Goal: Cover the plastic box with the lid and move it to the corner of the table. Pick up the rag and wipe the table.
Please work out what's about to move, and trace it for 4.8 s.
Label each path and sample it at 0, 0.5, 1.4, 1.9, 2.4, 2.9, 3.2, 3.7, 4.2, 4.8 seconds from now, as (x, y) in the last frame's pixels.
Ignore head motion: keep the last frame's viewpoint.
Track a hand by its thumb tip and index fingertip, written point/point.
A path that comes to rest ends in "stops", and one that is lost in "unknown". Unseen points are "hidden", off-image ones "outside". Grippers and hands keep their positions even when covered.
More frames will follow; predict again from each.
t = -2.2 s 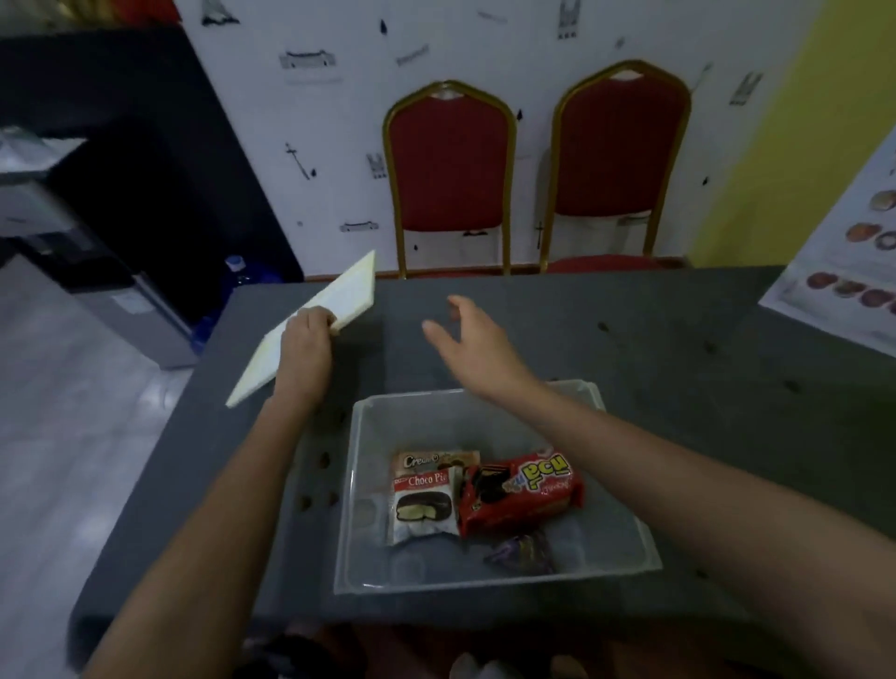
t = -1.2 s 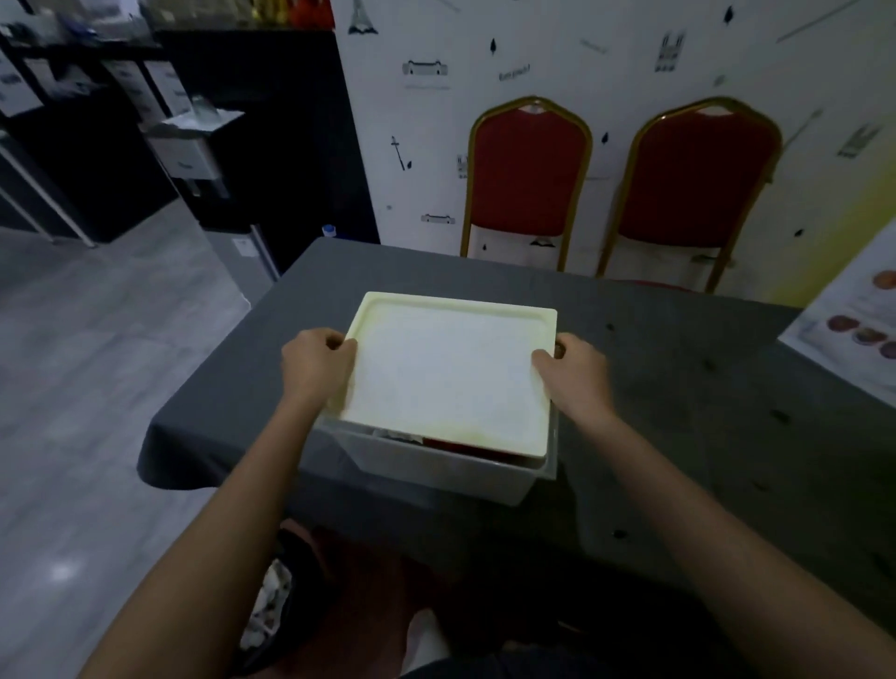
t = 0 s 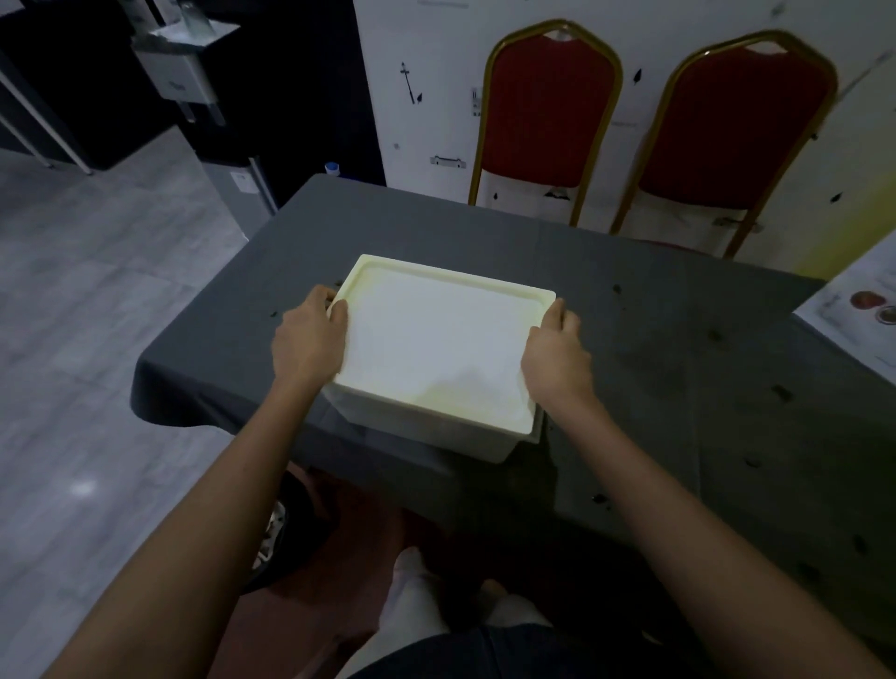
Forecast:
white box lid with pale yellow rim: (440, 342) (439, 340) (363, 180) (363, 182) (375, 170) stops
clear plastic snack box: (431, 423) (433, 417) (358, 246) (364, 247) (386, 226) stops
left hand: (338, 297)/(335, 297) (339, 321)/(331, 352) (273, 150)/(269, 150) (326, 161)/(311, 136) (423, 167)/(417, 139) (841, 475)/(886, 429) outside outside outside outside
right hand: (541, 334)/(568, 296) (541, 340)/(535, 360) (426, 172)/(433, 191) (398, 170)/(417, 144) (492, 190)/(526, 170) outside outside outside outside outside

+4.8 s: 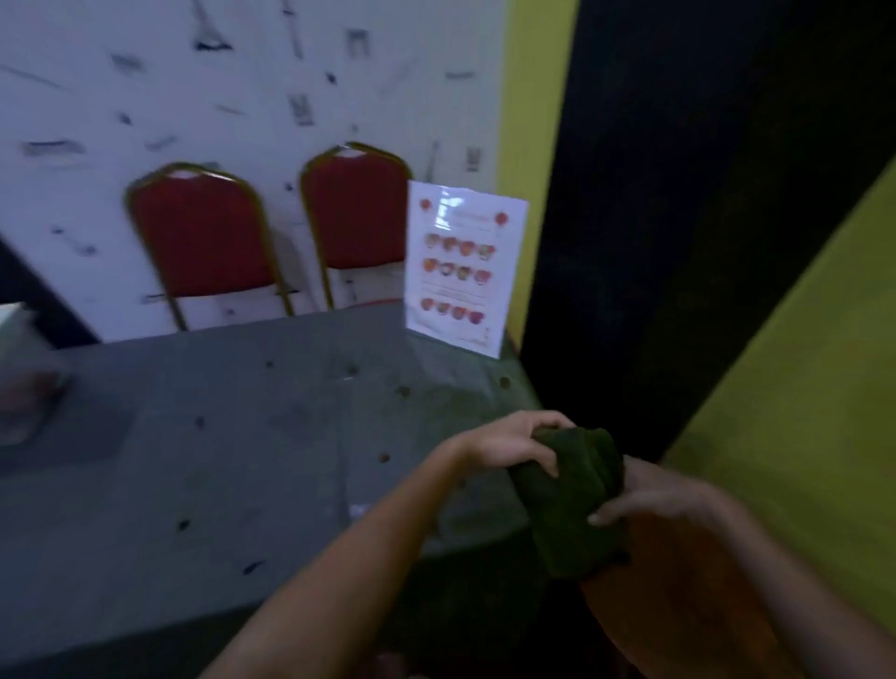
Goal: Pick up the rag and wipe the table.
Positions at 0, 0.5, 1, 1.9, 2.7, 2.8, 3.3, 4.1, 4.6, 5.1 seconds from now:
green rag: (571, 497) (142, 534) (23, 474) outside outside outside outside outside stops
left hand: (554, 472)/(578, 445) (95, 430)/(97, 411) outside outside outside outside outside outside outside outside
right hand: (598, 531)/(565, 471) (74, 531)/(61, 559) outside/(24, 435) outside outside outside outside outside outside outside

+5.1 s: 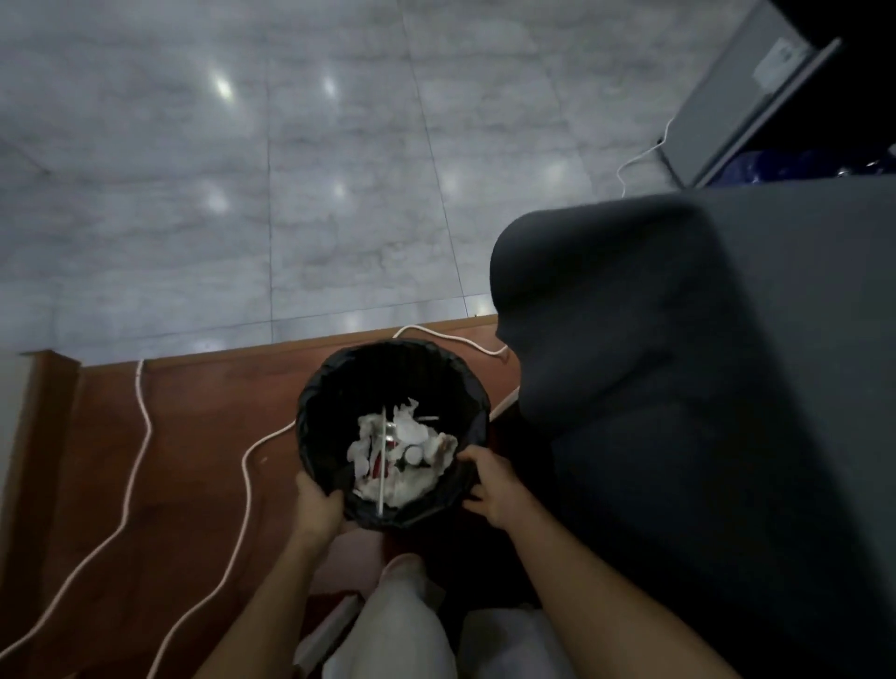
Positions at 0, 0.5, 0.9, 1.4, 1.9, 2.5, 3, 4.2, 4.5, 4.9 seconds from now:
black-lined trash bin: (393, 431) (385, 454) (487, 457) (506, 485) (508, 496) (447, 598) (378, 511) (425, 522) (425, 522) hidden
left hand: (342, 492)/(326, 468) (261, 537)/(194, 507) (323, 542)/(274, 478) (343, 552)/(275, 527) (317, 562)/(267, 520) (220, 678)/(186, 617) (267, 563)/(255, 530) (881, 540)/(824, 409) outside/(832, 535) outside
right hand: (456, 458)/(456, 457) (610, 513)/(601, 530) outside outside outside (675, 608)/(709, 433) (495, 478)/(487, 488) outside outside outside

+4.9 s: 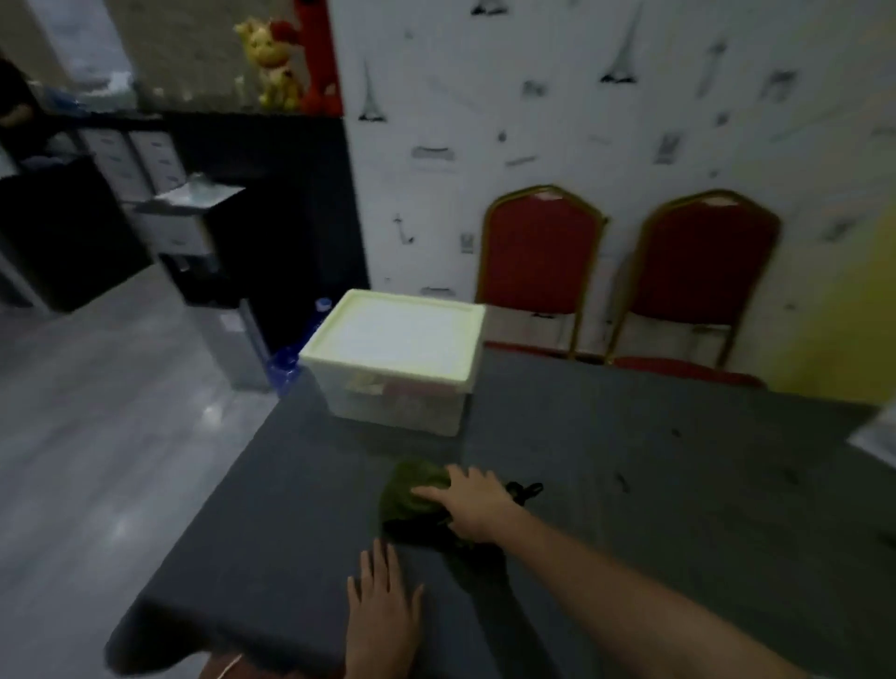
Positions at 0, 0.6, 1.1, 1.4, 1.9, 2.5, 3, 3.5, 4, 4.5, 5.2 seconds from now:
green rag: (427, 504) (795, 657) outside outside outside outside outside outside outside (737, 618) (658, 586)
left hand: (421, 570)/(389, 549) (673, 641)/(652, 576) (718, 666)/(665, 623) outside/(770, 639) outside/(842, 628) outside/(881, 613) (770, 646)/(733, 592) (664, 622)/(632, 577) (602, 635)/(565, 582) (603, 641)/(568, 586) (611, 642)/(574, 593)
right hand: (449, 515)/(414, 480) outside/(826, 617) outside/(796, 630) outside outside outside outside outside outside (760, 627)/(720, 597) (681, 604)/(643, 591)

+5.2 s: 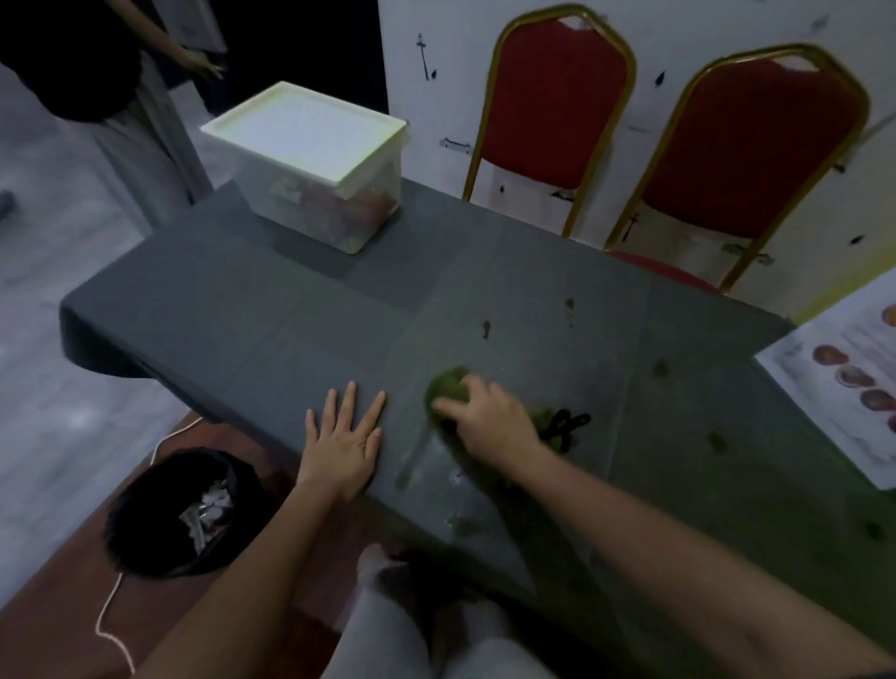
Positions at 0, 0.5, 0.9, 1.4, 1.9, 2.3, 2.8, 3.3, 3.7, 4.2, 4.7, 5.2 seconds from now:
green rag: (473, 413) (543, 343) (523, 317) (573, 335) (556, 365) (638, 366) (680, 380) (765, 469) (785, 546) (783, 543) (700, 575) (768, 607)
left hand: (381, 424)/(378, 388) (410, 381)/(407, 349) (430, 324)/(429, 300) (502, 294)/(505, 274) (506, 297)/(509, 276) (565, 327)/(566, 306) (577, 346)/(577, 316) (631, 407)/(632, 370) (681, 439)/(675, 398) (679, 453)/(679, 406) (643, 469)/(650, 432) (631, 495)/(645, 456)
right hand: (458, 415)/(434, 400) (531, 339)/(511, 322) (520, 311)/(499, 295) (567, 334)/(552, 317) (543, 378)/(528, 354) (632, 356)/(622, 330) (675, 364)/(666, 339) (752, 443)/(747, 414) (764, 519)/(762, 477) (768, 521)/(758, 478) (682, 570)/(668, 530) (742, 584)/(733, 542)

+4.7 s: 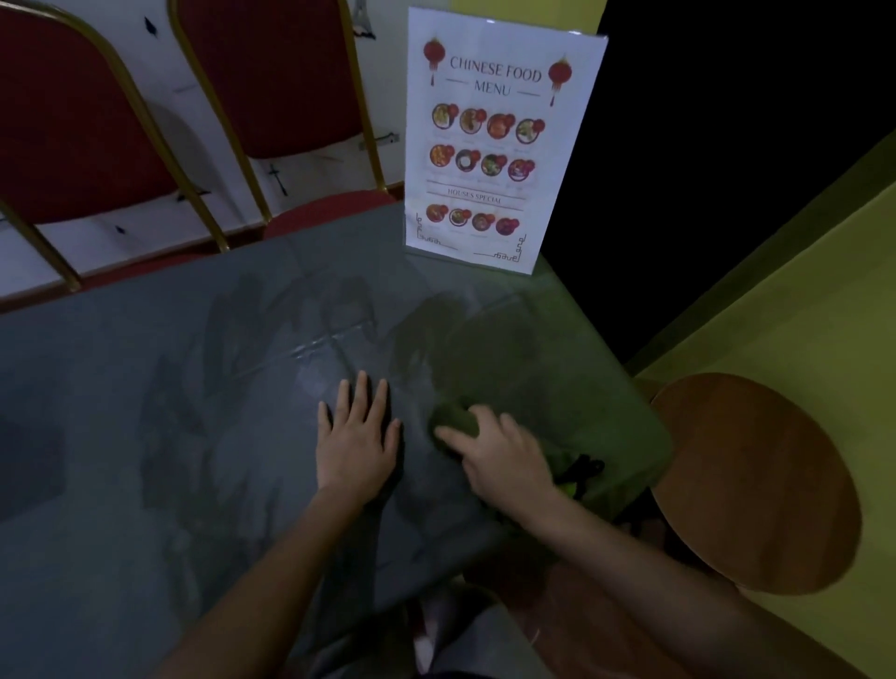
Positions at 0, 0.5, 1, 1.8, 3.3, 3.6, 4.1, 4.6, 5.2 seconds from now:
green rag: (483, 448) (528, 424) (634, 466) (423, 536) (251, 647) (481, 553) (434, 546) (582, 468) (797, 468)
left hand: (395, 415)/(380, 378) (404, 442)/(392, 400) (392, 481)/(384, 433) (248, 615)/(254, 540) outside/(100, 612) (191, 648)/(199, 563) (301, 545)/(316, 507) (566, 436)/(581, 429) (762, 423)/(763, 410)
right hand: (471, 458)/(446, 438) (506, 427)/(483, 403) (603, 437)/(589, 404) (386, 537)/(375, 506) outside (481, 598)/(437, 567) (419, 543)/(381, 512) (581, 499)/(592, 418) (850, 486)/(862, 482)

